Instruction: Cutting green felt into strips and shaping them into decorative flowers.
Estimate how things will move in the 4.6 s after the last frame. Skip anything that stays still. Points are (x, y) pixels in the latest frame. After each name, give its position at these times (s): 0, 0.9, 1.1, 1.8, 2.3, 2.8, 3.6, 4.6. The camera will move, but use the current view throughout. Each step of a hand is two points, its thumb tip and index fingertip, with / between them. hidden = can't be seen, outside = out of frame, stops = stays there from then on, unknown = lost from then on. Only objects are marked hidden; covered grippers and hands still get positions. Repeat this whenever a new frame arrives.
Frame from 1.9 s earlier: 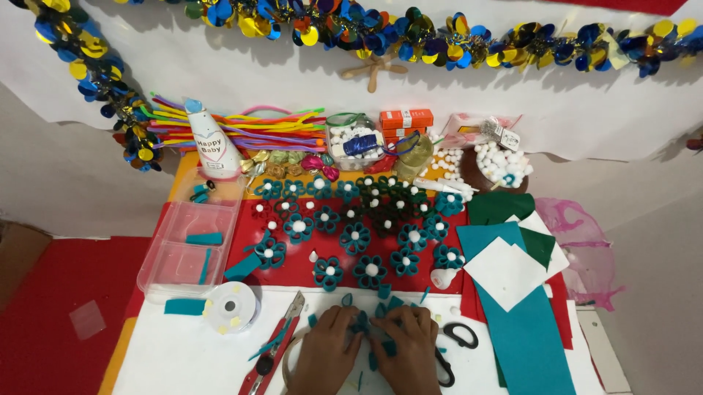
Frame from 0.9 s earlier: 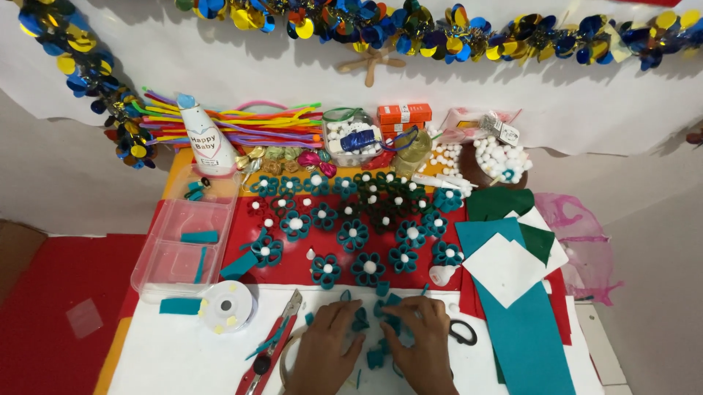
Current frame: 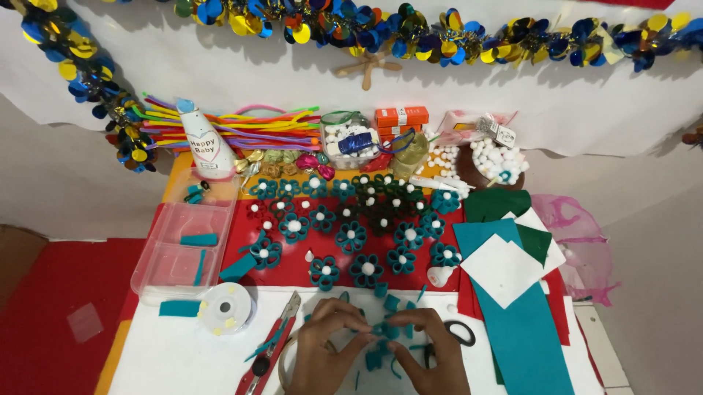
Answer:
teal felt petal loop: (380, 329) (381, 322) (377, 320) (375, 321) (377, 322) (375, 319) (370, 318) (368, 319)
left hand: (374, 332)/(371, 329) (354, 330)/(356, 312) (360, 341)/(354, 305) (353, 321)/(367, 306) (352, 310)/(360, 311) (351, 332)/(345, 312) (359, 333)/(362, 304) (359, 331)/(367, 312)
right hand: (386, 341)/(391, 317) (389, 331)/(385, 324) (388, 323)/(379, 321) (384, 325)/(377, 322) (386, 325)/(381, 322) (386, 323)/(379, 321) (384, 321)/(375, 321) (391, 318)/(382, 304)

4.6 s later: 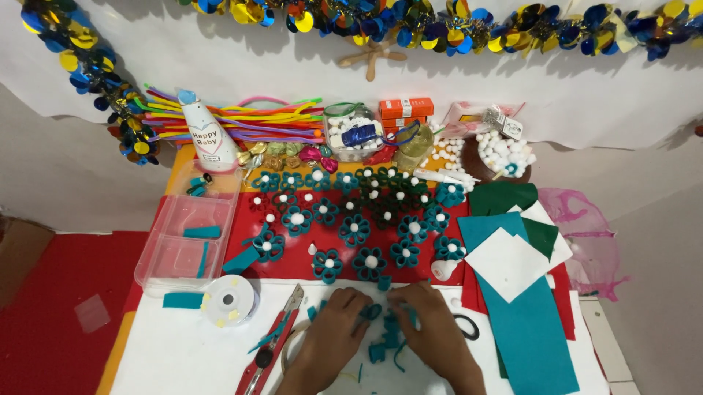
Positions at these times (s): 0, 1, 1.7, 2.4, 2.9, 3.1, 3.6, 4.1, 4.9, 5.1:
teal felt petal loop: (377, 352) (377, 352) (377, 352) (377, 352) (377, 352) (377, 352) (377, 352) (377, 352) (359, 336) (361, 333)
teal felt petal loop: hidden (396, 339) (391, 330) (376, 310) hidden hidden hidden hidden hidden hidden
left hand: (364, 323)/(372, 304) (390, 340)/(392, 335) (385, 335)/(385, 327) (363, 330)/(366, 299) (369, 326)/(370, 298) (370, 325)/(371, 297) (351, 338)/(350, 316) (362, 340)/(364, 328) (360, 343)/(348, 331) (363, 337)/(348, 330)
right hand: (396, 310)/(387, 296) (406, 347)/(401, 339) (395, 341)/(395, 334) (394, 333)/(388, 323) (386, 329)/(382, 322) (391, 331)/(387, 318) (398, 346)/(396, 334) (399, 337)/(398, 332) (388, 337)/(391, 343) (385, 336)/(392, 344)

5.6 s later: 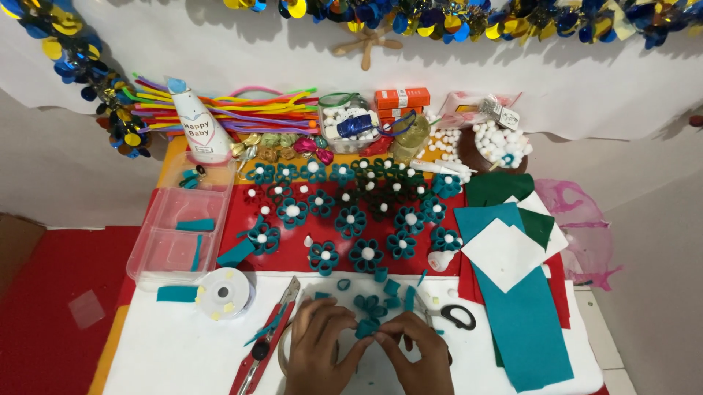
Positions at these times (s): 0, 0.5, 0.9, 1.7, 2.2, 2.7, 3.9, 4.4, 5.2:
teal felt petal loop: hidden hidden hidden (391, 301) (391, 301) (391, 301) (375, 328) (373, 334) hidden
left hand: (369, 333)/(354, 326) (367, 343)/(365, 325) (355, 335)/(355, 335) (356, 322)/(354, 329) (364, 332)/(357, 322) (349, 324)/(346, 319) (375, 333)/(378, 315) (364, 335)/(369, 326) (350, 307)/(349, 311)
right hand: (377, 332)/(377, 332) (381, 333)/(381, 331) (378, 331)/(376, 327) (424, 317)/(425, 304) (399, 306)/(398, 298) (414, 296)/(403, 286) (381, 336)/(387, 326) (385, 334)/(383, 336) (398, 328)/(401, 303)

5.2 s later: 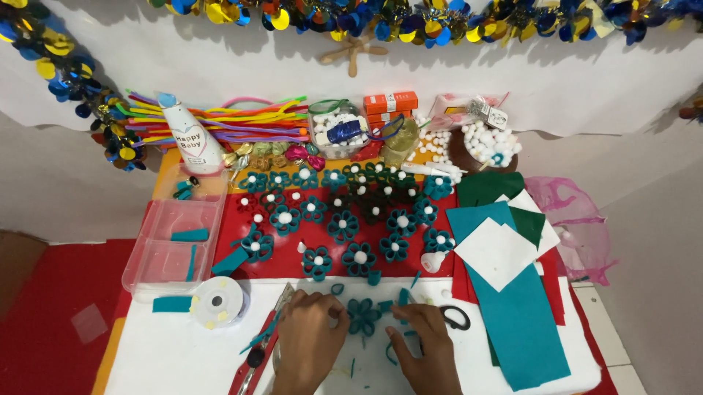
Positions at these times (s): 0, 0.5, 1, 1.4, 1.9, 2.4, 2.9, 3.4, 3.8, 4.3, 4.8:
left hand: (341, 311)/(340, 316) (346, 313)/(345, 316) (349, 315)/(346, 319) (348, 315)/(345, 319) (348, 334)/(345, 300) (356, 338)/(357, 297) (358, 338)/(355, 294) (357, 336)/(361, 296) (359, 338)/(357, 295) (356, 326)/(364, 310) (360, 321)/(363, 322)
right hand: (389, 330)/(391, 306) (380, 333)/(382, 309) (367, 338)/(365, 328) (369, 333)/(358, 335) (376, 341)/(378, 316) (374, 334)/(373, 326) (373, 336)/(377, 299) (371, 331)/(367, 299) (372, 333)/(368, 297) (376, 341)/(373, 326) (376, 335)/(374, 329)

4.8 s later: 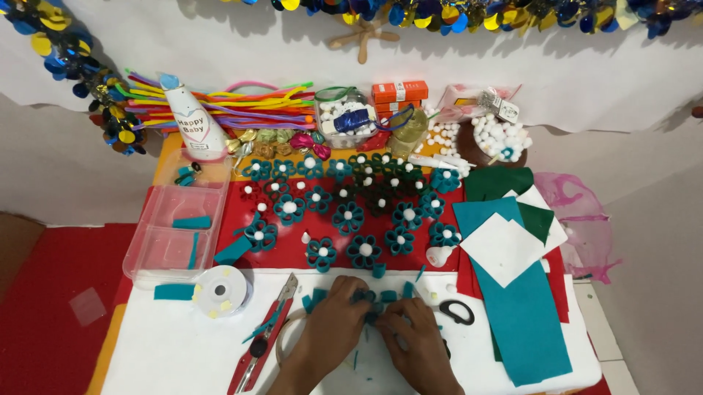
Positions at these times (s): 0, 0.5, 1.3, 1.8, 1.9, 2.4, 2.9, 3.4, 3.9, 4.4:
small white glue bottle: (438, 256) (438, 256) (438, 256) (438, 256) (438, 256) (438, 256) (438, 256) (441, 272) (424, 290) (425, 287)
left hand: (364, 312)/(367, 313) (366, 312)/(370, 308) (363, 319)/(358, 320) (348, 329)/(355, 281) (352, 327)/(360, 287) (358, 320)/(364, 288) (352, 326)/(353, 284) (319, 330)/(320, 313) (324, 330)/(313, 311) (325, 330)/(316, 311)
right hand: (380, 326)/(379, 320) (405, 318)/(413, 316) (377, 317)/(377, 307) (374, 331)/(381, 318) (369, 333)/(379, 319) (370, 327)/(378, 315) (436, 275)/(455, 260) (435, 279)/(443, 264) (409, 297)/(400, 284) (405, 295)/(393, 296)

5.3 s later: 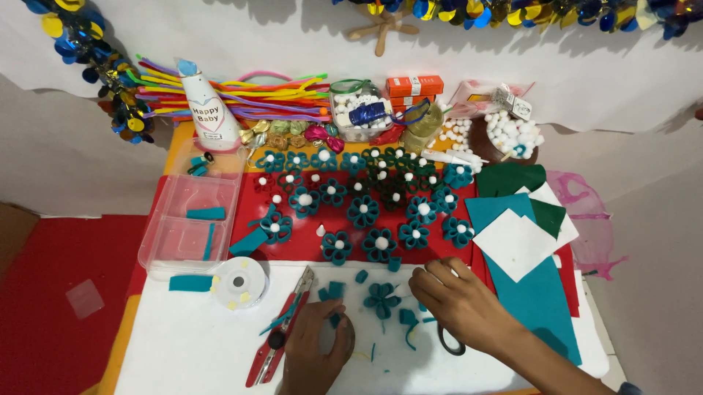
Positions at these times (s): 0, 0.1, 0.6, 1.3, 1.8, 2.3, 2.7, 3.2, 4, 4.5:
right hand: (420, 285)/(416, 286) (423, 282)/(419, 287) (421, 282)/(413, 284) (419, 279)/(413, 283) (441, 285)/(416, 284) (420, 282)/(411, 288) (417, 289)/(408, 291) (418, 290)/(408, 291) stops

